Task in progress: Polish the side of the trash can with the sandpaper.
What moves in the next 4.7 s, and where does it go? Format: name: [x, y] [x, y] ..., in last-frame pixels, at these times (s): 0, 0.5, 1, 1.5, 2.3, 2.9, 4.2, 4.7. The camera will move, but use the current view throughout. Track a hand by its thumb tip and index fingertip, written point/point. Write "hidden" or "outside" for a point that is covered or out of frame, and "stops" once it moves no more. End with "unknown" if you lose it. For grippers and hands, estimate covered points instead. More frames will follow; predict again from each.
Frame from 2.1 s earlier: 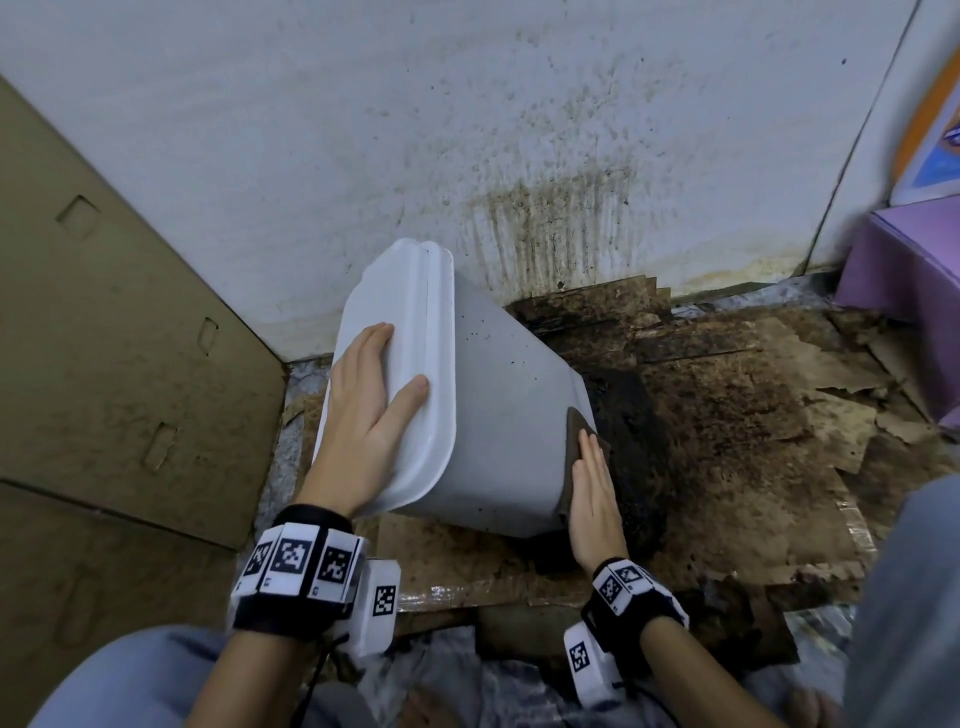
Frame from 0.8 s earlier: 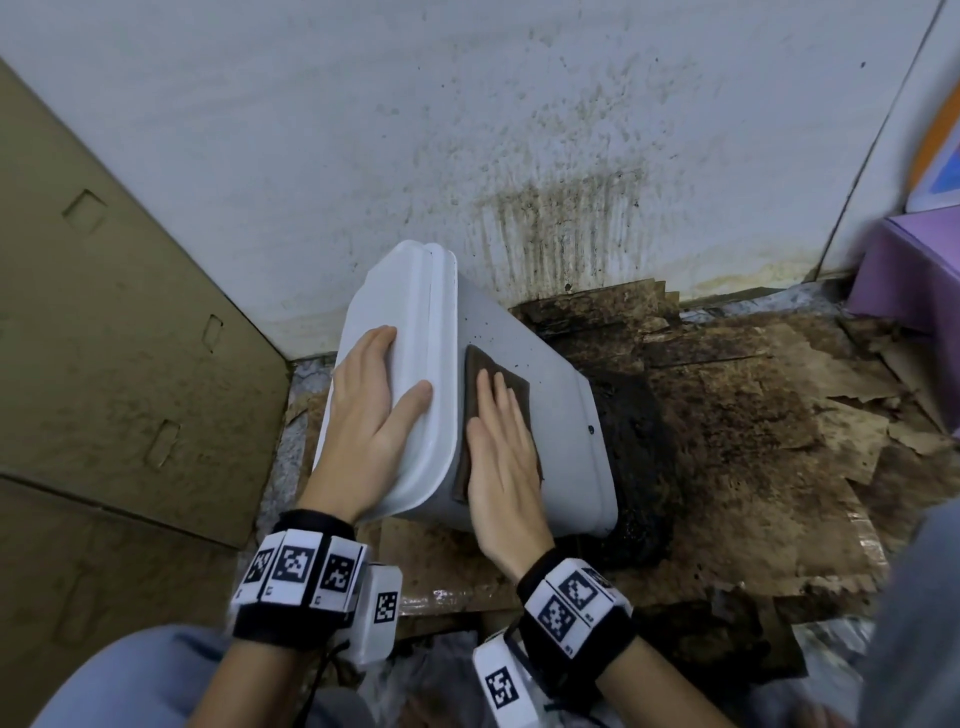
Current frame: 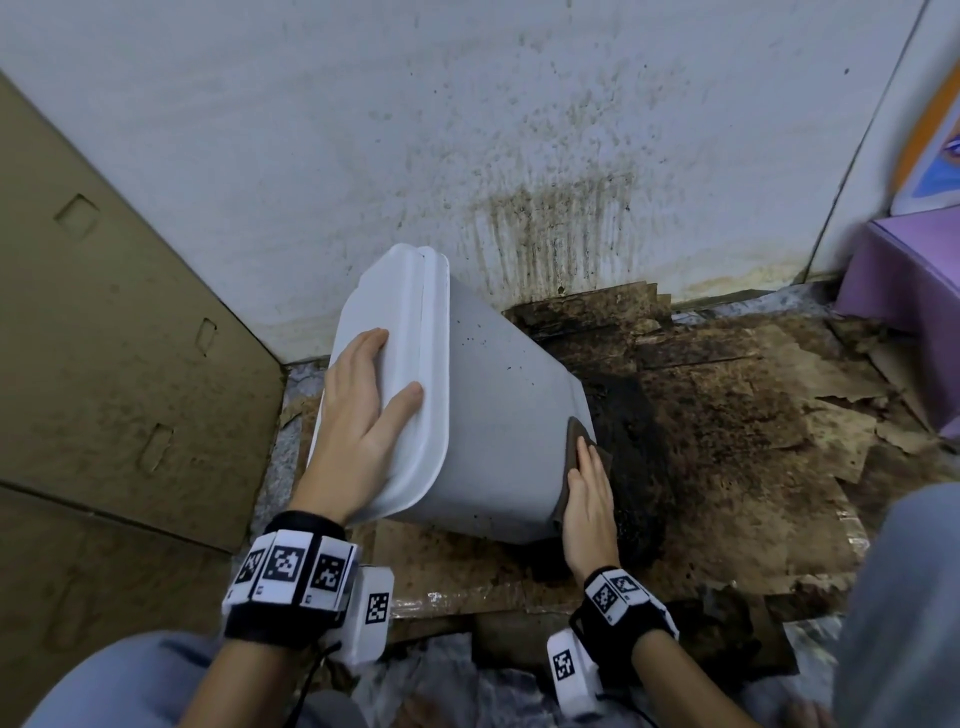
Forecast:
dark brown folded sandpaper: [578, 462] [493, 420] [472, 344] [557, 394] [474, 373] [561, 395] [572, 455] [472, 434]
left hand: [412, 385]/[389, 333] [414, 384]/[386, 332] [404, 385]/[381, 329] [396, 389]/[376, 334] [386, 392]/[369, 334] [383, 396]/[367, 336] [390, 397]/[375, 338] [392, 395]/[377, 338]
right hand: [577, 469]/[579, 436] [484, 426]/[481, 377] [457, 344]/[461, 303] [554, 400]/[553, 382] [447, 377]/[454, 332] [548, 388]/[560, 369] [559, 469]/[563, 440] [442, 446]/[441, 387]

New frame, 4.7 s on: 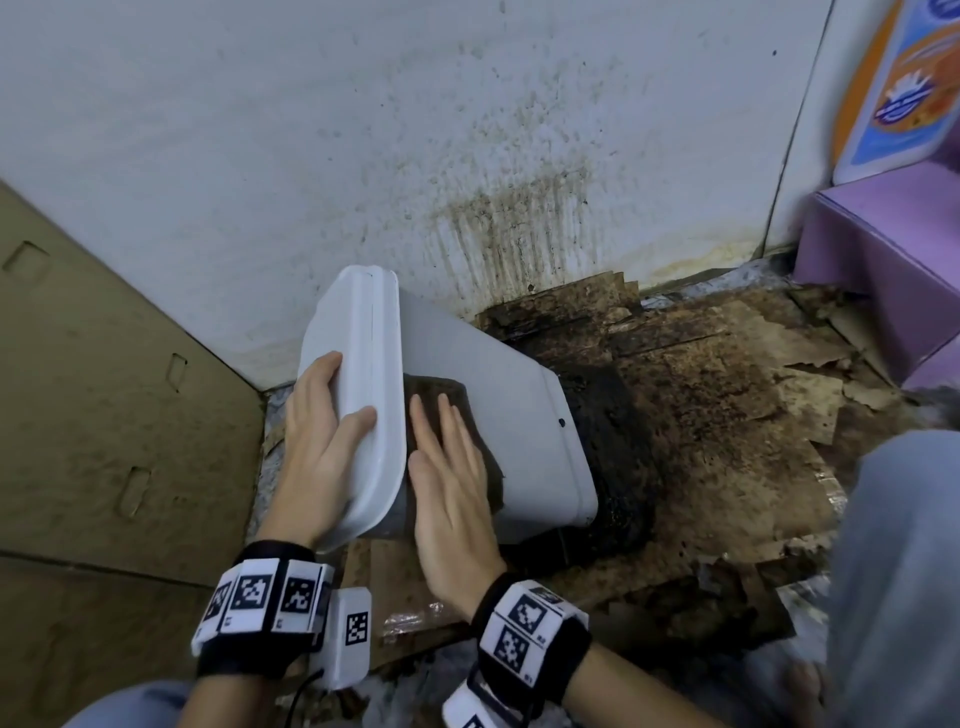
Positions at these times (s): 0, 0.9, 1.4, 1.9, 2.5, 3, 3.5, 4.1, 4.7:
white lidded trash can: [430, 411] [435, 411] [433, 408] [430, 411] [432, 409] [444, 403] [505, 387] [515, 385] [514, 386]
dark brown folded sandpaper: [449, 440] [559, 452] [460, 429] [549, 447] [523, 423] [466, 358] [604, 346] [602, 344] [613, 316]
left hand: [365, 410]/[345, 355] [369, 409]/[348, 352] [371, 408]/[349, 351] [373, 405]/[350, 350] [392, 398]/[362, 340] [418, 367]/[414, 332] [401, 346]/[406, 319] [481, 375]/[422, 356] [446, 356]/[405, 348]
right hand: [420, 455]/[413, 396] [536, 456]/[548, 425] [444, 452]/[446, 397] [534, 457]/[541, 421] [528, 426]/[518, 401] [451, 367]/[465, 315] [551, 342]/[589, 292] [526, 369]/[604, 305] [537, 332]/[623, 296]

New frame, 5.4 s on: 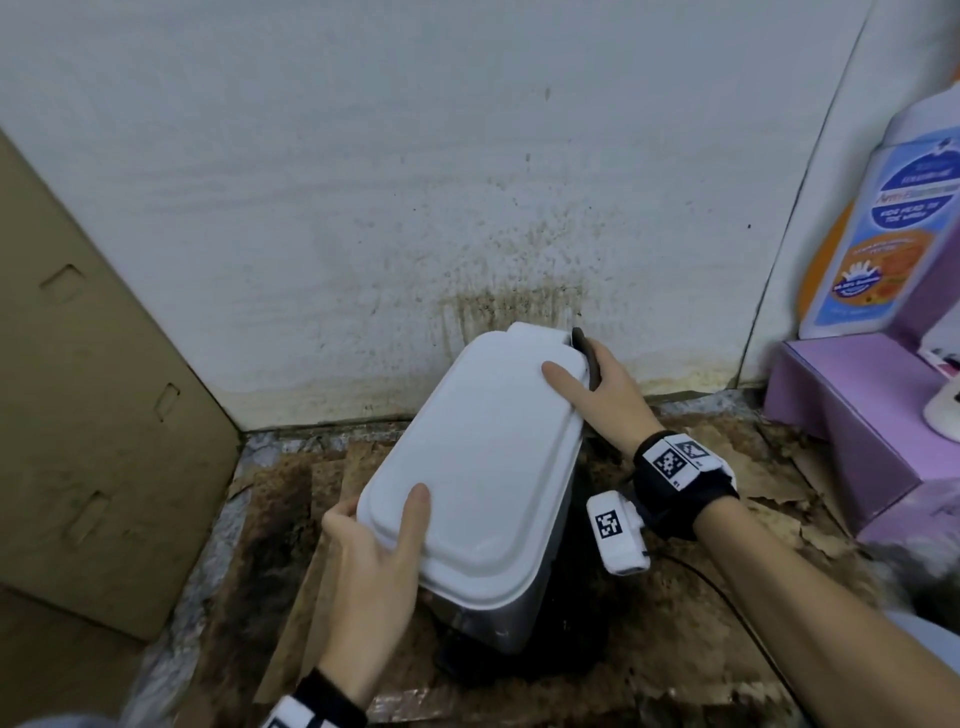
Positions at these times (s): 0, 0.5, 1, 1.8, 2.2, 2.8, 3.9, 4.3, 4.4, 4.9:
white lidded trash can: [483, 483] [493, 474] [490, 477] [488, 478] [489, 486] [457, 492] [421, 490] [408, 487] [406, 487] [400, 484]
dark brown folded sandpaper: [586, 359] [638, 419] [657, 398] [646, 407] [649, 416] [579, 446] [481, 455] [457, 459] [457, 456] [480, 470]
left hand: [426, 492]/[374, 499] [372, 424]/[372, 408] [364, 419]/[361, 406] [356, 419]/[341, 403] [351, 429]/[347, 408] [500, 399]/[500, 373] [464, 377]/[463, 341] [436, 375]/[440, 340] [433, 374]/[438, 339] [427, 377]/[433, 342]
right hand: [546, 360]/[575, 327] [576, 402]/[654, 377] [653, 399]/[664, 378] [622, 393]/[638, 371] [671, 419]/[636, 413] [610, 401]/[574, 386] [505, 405]/[494, 377] [468, 442]/[461, 397] [469, 438]/[461, 405] [493, 458]/[493, 416]

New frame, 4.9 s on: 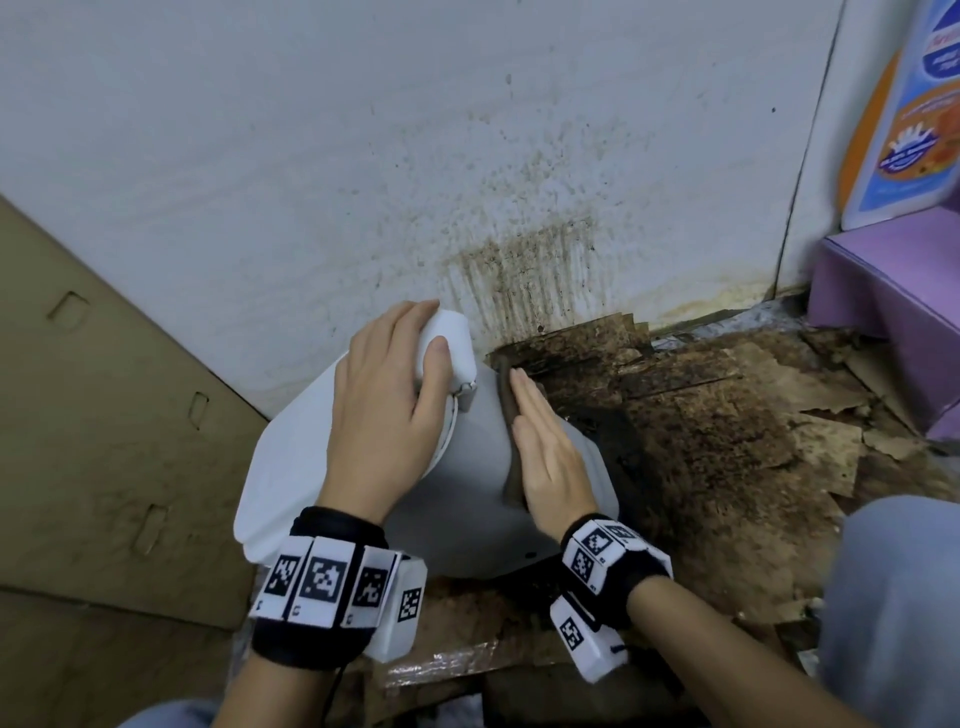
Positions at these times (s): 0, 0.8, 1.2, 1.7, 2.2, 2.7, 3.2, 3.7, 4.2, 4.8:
white lidded trash can: [427, 458] [424, 457] [418, 460] [408, 462] [421, 457] [411, 456] stops
dark brown folded sandpaper: [511, 429] [483, 430] [583, 462] [478, 429] [498, 426] [577, 466] [444, 425] [554, 444] [458, 426] [566, 453]
left hand: [435, 342]/[437, 304] [431, 343]/[433, 307] [436, 345]/[439, 308] [415, 346]/[420, 309] [442, 338]/[443, 304] [394, 341]/[402, 307] [399, 344]/[408, 309] [390, 345]/[400, 312] [410, 344]/[417, 308] [408, 340]/[415, 306]
right hand: [522, 415]/[515, 371] [494, 396]/[483, 349] [577, 433]/[576, 416] [499, 399]/[488, 359] [525, 422]/[507, 376] [592, 452]/[585, 430] [463, 389]/[453, 345] [563, 418]/[551, 400] [470, 362]/[454, 333] [573, 436]/[568, 409]

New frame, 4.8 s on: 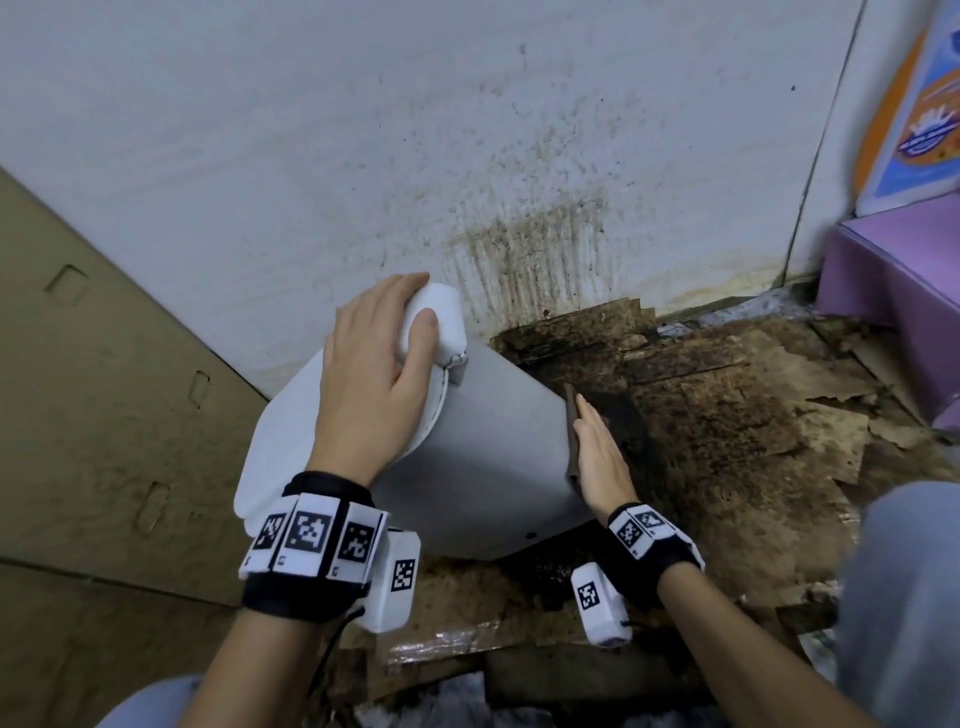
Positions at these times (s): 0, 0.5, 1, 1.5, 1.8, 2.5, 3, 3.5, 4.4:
white lidded trash can: [425, 435] [418, 434] [411, 436] [416, 433] [430, 424] [511, 426] [514, 436] [514, 437] [521, 432]
dark brown folded sandpaper: [573, 435] [473, 398] [466, 396] [497, 310] [511, 327] [655, 323] [674, 345] [679, 398] [622, 332]
left hand: [421, 313]/[427, 279] [420, 313]/[428, 279] [397, 314]/[406, 279] [414, 289]/[415, 231] [373, 285]/[387, 258] [409, 411]/[335, 403] [412, 402]/[350, 397] [379, 367]/[340, 365] [510, 421]/[473, 414]
right hand: [581, 418]/[576, 392] [479, 378]/[476, 331] [475, 380]/[465, 341] [521, 266]/[482, 262] [517, 280]/[504, 258] [620, 310]/[634, 269] [631, 330]/[655, 283] [678, 396]/[685, 354] [592, 345]/[577, 315]

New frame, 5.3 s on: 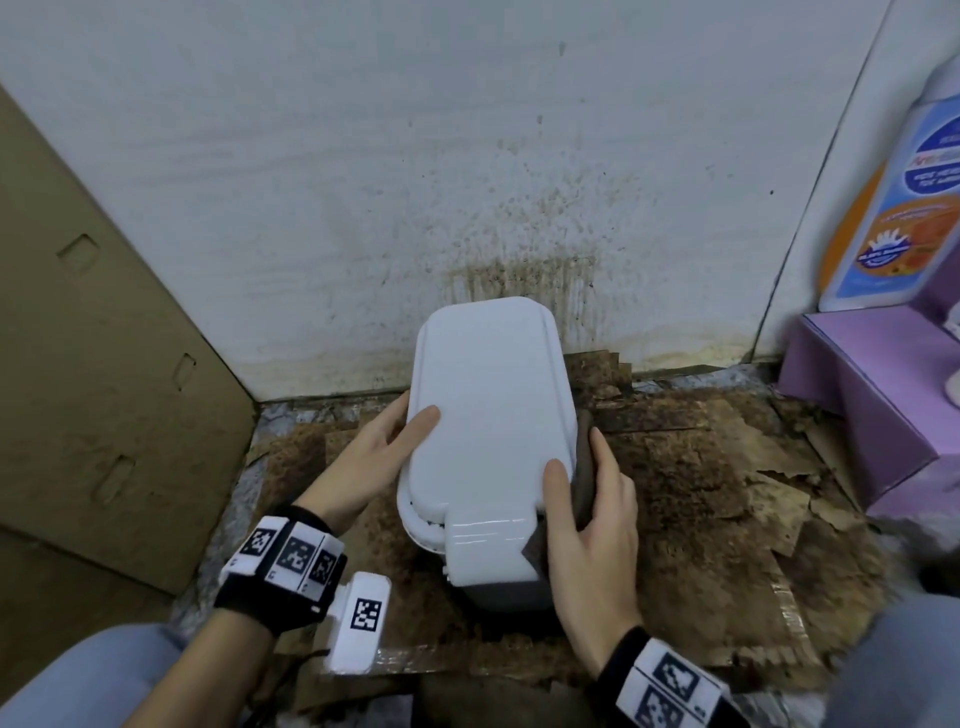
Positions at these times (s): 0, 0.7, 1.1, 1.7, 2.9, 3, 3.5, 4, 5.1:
white lidded trash can: [492, 450] [434, 464] [440, 461] [431, 456] [422, 453] [421, 453] [432, 453] [417, 455] [405, 456]
dark brown folded sandpaper: [581, 477] [520, 478] [488, 469] [493, 473] [474, 470] [495, 489] [492, 484] [477, 477] [442, 473]
left hand: [437, 407]/[443, 384] [475, 454]/[448, 390] [438, 438]/[425, 389] [428, 424]/[407, 374] [414, 429]/[398, 372] [409, 429]/[394, 373] [428, 427]/[413, 374] [400, 432]/[388, 378] [386, 433]/[375, 383]
right hand: [555, 465]/[595, 421] [534, 447]/[512, 421] [501, 446]/[502, 402] [503, 489]/[499, 450] [487, 486]/[478, 441] [508, 501]/[499, 461] [507, 471]/[500, 435] [492, 491]/[482, 449] [449, 486]/[444, 433]

